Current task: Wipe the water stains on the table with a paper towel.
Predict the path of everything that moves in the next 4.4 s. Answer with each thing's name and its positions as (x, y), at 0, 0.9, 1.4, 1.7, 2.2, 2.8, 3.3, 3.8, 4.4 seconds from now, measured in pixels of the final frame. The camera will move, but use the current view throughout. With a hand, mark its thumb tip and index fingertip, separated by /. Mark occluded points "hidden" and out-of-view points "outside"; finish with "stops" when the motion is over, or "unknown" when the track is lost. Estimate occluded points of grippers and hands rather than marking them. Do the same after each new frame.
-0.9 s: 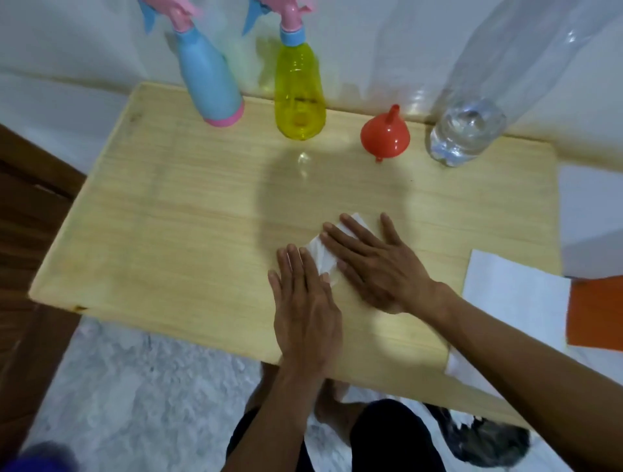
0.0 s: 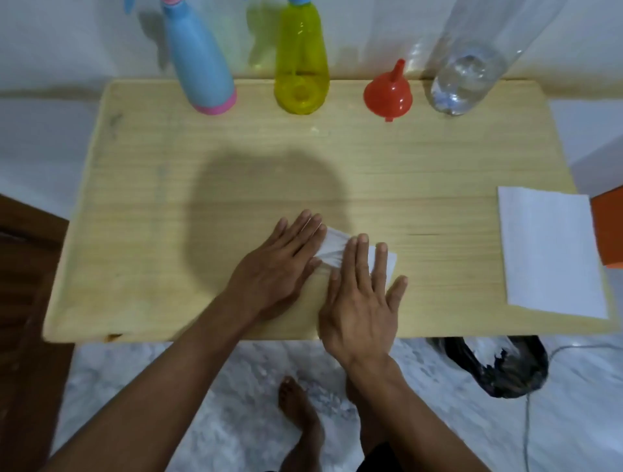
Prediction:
small folded white paper towel: (343, 252) (174, 278) (267, 291) (365, 287) (457, 307) outside outside outside outside
left hand: (317, 252)/(316, 225) (152, 308)/(143, 275) (267, 328)/(247, 299) (372, 323)/(347, 292) (458, 343)/(440, 307) outside/(622, 446) outside outside outside
right hand: (343, 278)/(361, 240) (184, 295)/(183, 260) (288, 299)/(270, 271) (384, 298)/(363, 266) (475, 327)/(451, 289) outside outside outside outside

